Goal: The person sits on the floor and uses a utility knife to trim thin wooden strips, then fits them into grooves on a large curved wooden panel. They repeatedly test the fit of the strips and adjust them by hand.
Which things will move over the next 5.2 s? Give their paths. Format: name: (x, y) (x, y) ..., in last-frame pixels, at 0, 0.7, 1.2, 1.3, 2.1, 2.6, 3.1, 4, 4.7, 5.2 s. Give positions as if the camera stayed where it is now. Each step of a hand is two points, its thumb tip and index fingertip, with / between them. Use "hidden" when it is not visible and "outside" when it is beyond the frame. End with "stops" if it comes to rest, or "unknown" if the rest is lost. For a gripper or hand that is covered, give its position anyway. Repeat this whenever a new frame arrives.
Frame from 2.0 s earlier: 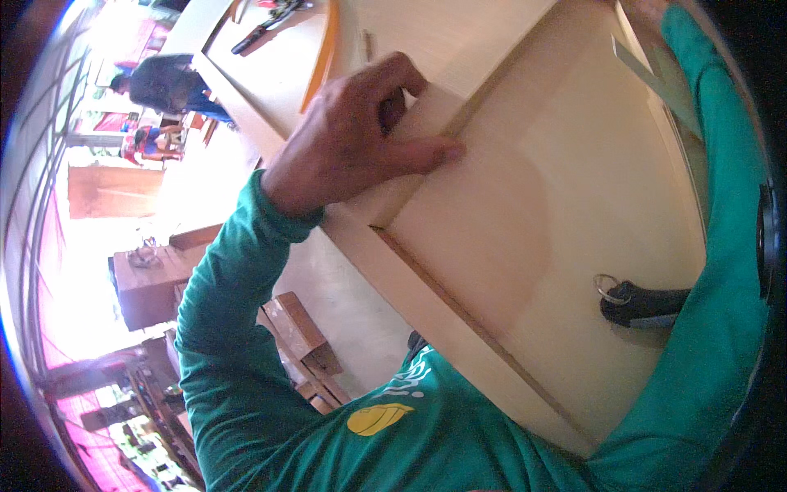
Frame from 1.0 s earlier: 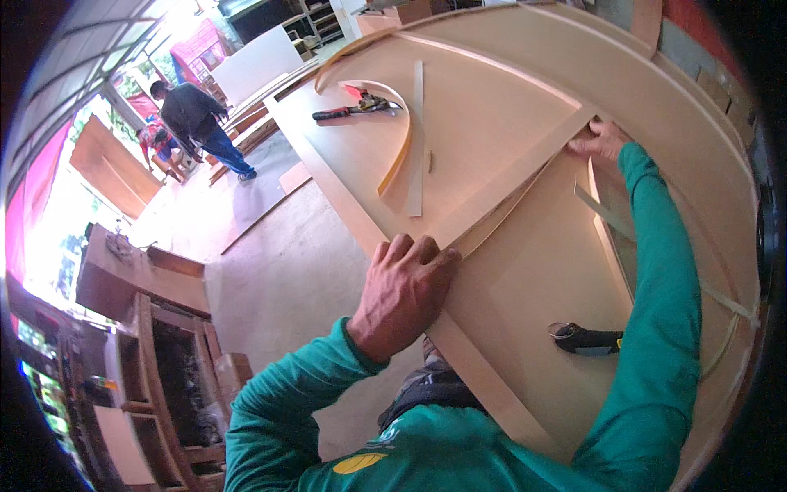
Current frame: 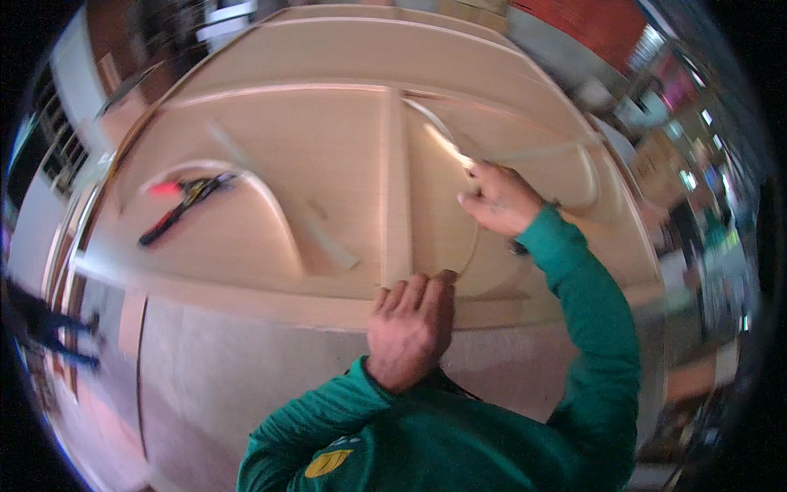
long straight wooden strip: (471, 172) (584, 136) (617, 177) (634, 199) (630, 225) (618, 228) (529, 257) (208, 357) (280, 146) (279, 184)
curved wooden strip: (250, 176) (250, 176) (250, 176) (250, 176) (249, 136) (293, 170) (265, 167) (225, 133) stops
short pencil: (317, 209) (317, 209) (317, 209) (317, 209) (317, 209) (317, 209) (317, 209) (312, 211) (354, 187) (382, 171)
left hand: (447, 296)/(446, 275) (466, 325)/(457, 299) (454, 332)/(454, 305) (452, 329)/(454, 302) (290, 214)/(280, 217) (357, 295)/(347, 288) (245, 260)/(211, 237) (188, 392)/(171, 367) (276, 151)/(274, 160) (285, 179)/(273, 177)
right hand: (459, 191)/(472, 170) (593, 178)/(579, 163) (618, 217)/(606, 192) (630, 229)/(622, 201) (630, 239)/(625, 218) (624, 232)/(609, 212) (545, 277)/(513, 267) (307, 212)/(324, 203) (377, 152)/(391, 148) (367, 179)/(369, 172)

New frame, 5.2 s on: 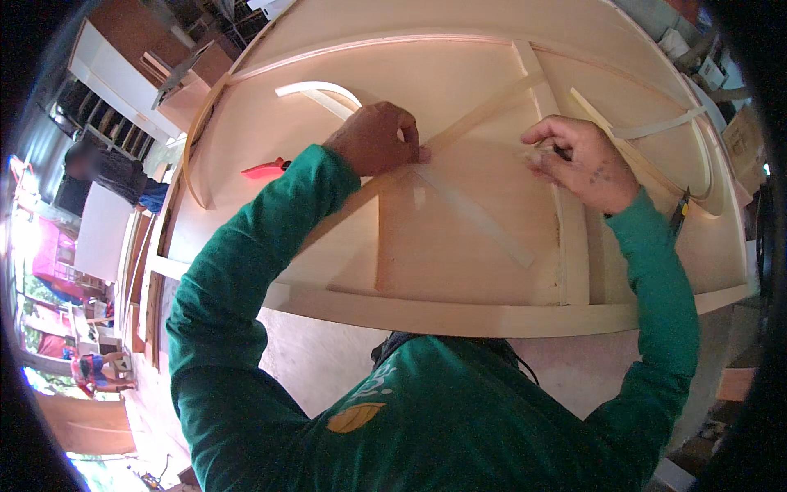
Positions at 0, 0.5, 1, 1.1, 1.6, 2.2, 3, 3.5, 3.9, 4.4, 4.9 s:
long straight wooden strip: (416, 157) (424, 148) (429, 146) (429, 146) (427, 147) (426, 145) (438, 140) (251, 68) (200, 174) (171, 184) (166, 255)
curved wooden strip: (358, 103) (358, 103) (358, 103) (358, 103) (358, 103) (358, 103) (358, 103) (358, 103) (358, 103) (358, 103) (349, 80)
short pencil: (545, 148) (457, 130) (454, 131) (454, 132) (451, 139) (453, 144) (497, 80) (493, 93) hidden hidden hidden
left hand: (424, 151)/(405, 148) (425, 156)/(413, 149) (424, 156)/(412, 152) (423, 156)/(410, 152) (423, 157)/(409, 155) (422, 157)/(409, 154) (429, 158)/(415, 148) (255, 79)/(246, 90) (194, 138)/(204, 147) (132, 154)/(151, 152) (155, 257)/(160, 244)
right hand: (535, 158)/(532, 147) (456, 134)/(457, 126) (451, 140)/(454, 128) (449, 142)/(452, 130) (450, 149)/(449, 136) (453, 150)/(452, 141) (503, 84)/(498, 71) (495, 92)/(493, 94) (502, 157)/(506, 156) (364, 177)/(376, 141) (418, 129)/(417, 112)

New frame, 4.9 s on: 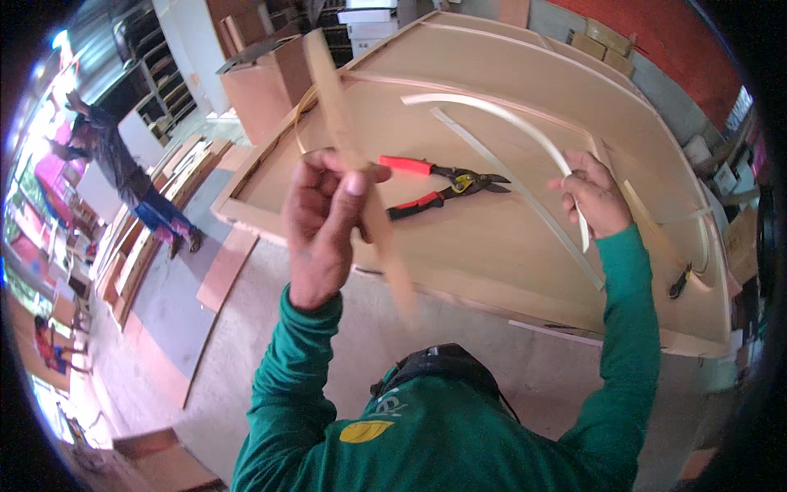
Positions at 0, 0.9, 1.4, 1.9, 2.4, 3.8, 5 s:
long straight wooden strip: (360, 178) (427, 379) (338, 410) (252, 413) (223, 415) (285, 435) (288, 435)
curved wooden strip: (523, 125) (438, 359) (400, 391) (348, 369) (368, 330) (271, 376) (274, 402)
left hand: (354, 172)/(348, 166) (382, 377)/(428, 335) (231, 376)/(248, 355) (189, 392)/(187, 369) (187, 384)/(195, 368) (199, 402)/(216, 378) (203, 404)/(222, 393)
right hand: (563, 177)/(556, 166) (510, 435)/(506, 423) (469, 446)/(477, 439) (393, 432)/(395, 425) (398, 401)/(399, 398) (330, 438)/(333, 420) (336, 435)/(336, 423)

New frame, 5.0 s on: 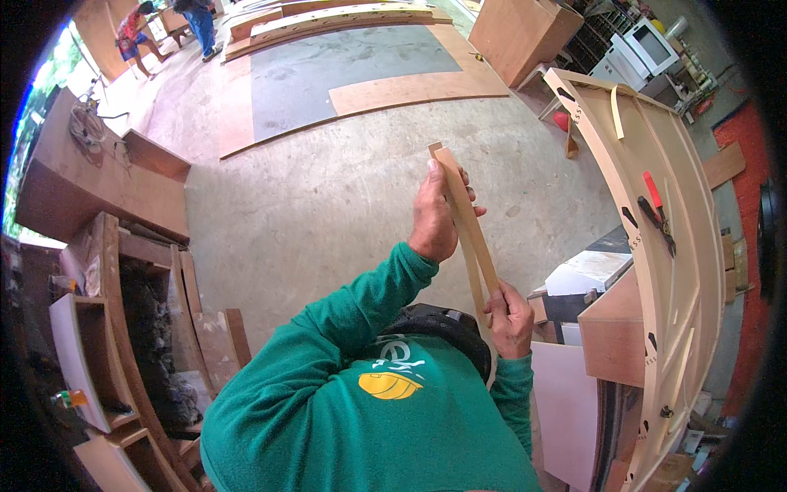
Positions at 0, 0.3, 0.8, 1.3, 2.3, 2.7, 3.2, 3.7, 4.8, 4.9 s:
long straight wooden strip: (469, 256) (471, 254) (477, 256) (477, 250) (480, 228) (471, 228) (464, 226) (467, 233) (476, 238) (477, 238)
left hand: (431, 159)/(459, 171) (433, 162)/(467, 173) (444, 162)/(472, 175) (459, 159)/(488, 174) (447, 152)/(473, 174) (416, 151)/(445, 170) (387, 126)/(416, 143) (423, 140)/(449, 157) (453, 150)/(469, 172) (454, 152)/(469, 173)
right hand: (497, 290)/(493, 281) (485, 289)/(487, 274) (475, 281)/(496, 252) (479, 274)/(495, 255) (480, 268)/(494, 245) (482, 273)/(498, 249) (508, 303)/(506, 300) (492, 322)/(484, 322) (492, 331)/(486, 336) (492, 332)/(486, 336)

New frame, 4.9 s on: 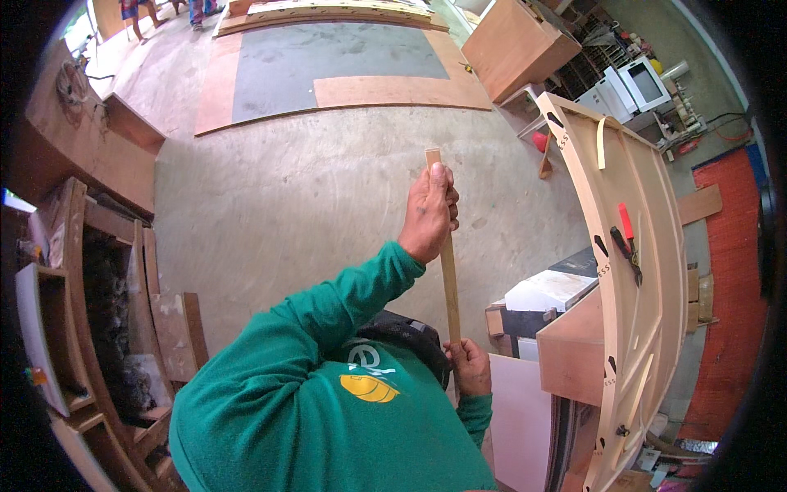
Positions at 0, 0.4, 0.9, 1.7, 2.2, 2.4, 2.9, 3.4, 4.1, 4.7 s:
long straight wooden strip: (448, 250) (444, 255) (443, 256) (445, 261) (447, 260) (447, 261) (448, 267) (445, 274) (442, 283) (448, 282)
curved wooden strip: (446, 244) (443, 249) (442, 250) (444, 255) (447, 254) (446, 255) (447, 261) (444, 268) (442, 277) (448, 277)
left hand: (438, 161)/(450, 184) (437, 166)/(447, 188) (434, 168)/(447, 190) (441, 172)/(451, 195) (447, 176)/(456, 195) (439, 174)/(450, 196) (444, 180)/(454, 204) (441, 191)/(451, 215) (440, 204)/(449, 227) (450, 203)/(457, 229)
right hand: (453, 343)/(446, 347) (451, 345)/(444, 350) (450, 345)/(442, 352) (448, 346)/(441, 353) (452, 347)/(441, 354) (454, 348)/(445, 355) (451, 351)/(442, 358) (448, 357)/(439, 363) (445, 366)/(439, 374) (447, 363)/(439, 372)

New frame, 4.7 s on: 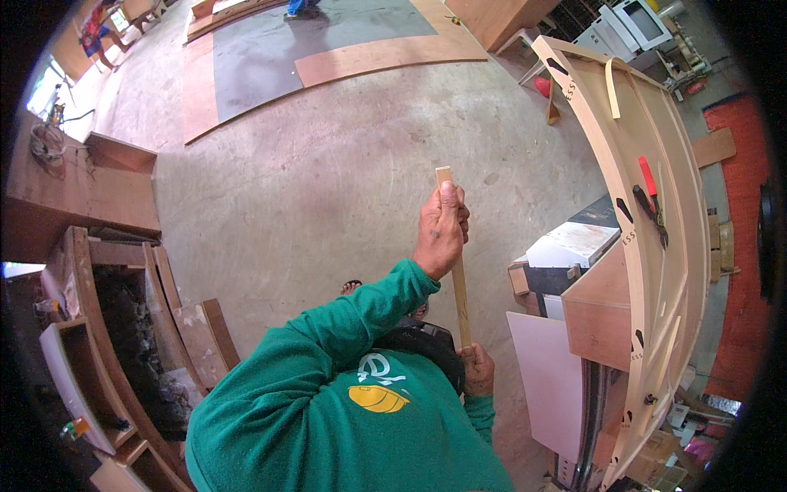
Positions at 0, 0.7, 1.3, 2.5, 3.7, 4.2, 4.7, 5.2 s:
long straight wooden strip: (457, 264) (455, 274) (460, 270) (458, 256) (453, 276) (440, 275) (436, 262) (428, 240)
curved wooden strip: (456, 258) (454, 268) (459, 263) (455, 249) (452, 270) (437, 269) (433, 256) (426, 234)
left hand: (446, 181)/(458, 208) (447, 193)/(460, 220) (450, 187)/(465, 211) (432, 168)/(450, 196) (433, 189)/(448, 216) (411, 194)/(427, 218) (399, 172)/(415, 189) (388, 142)/(393, 151)

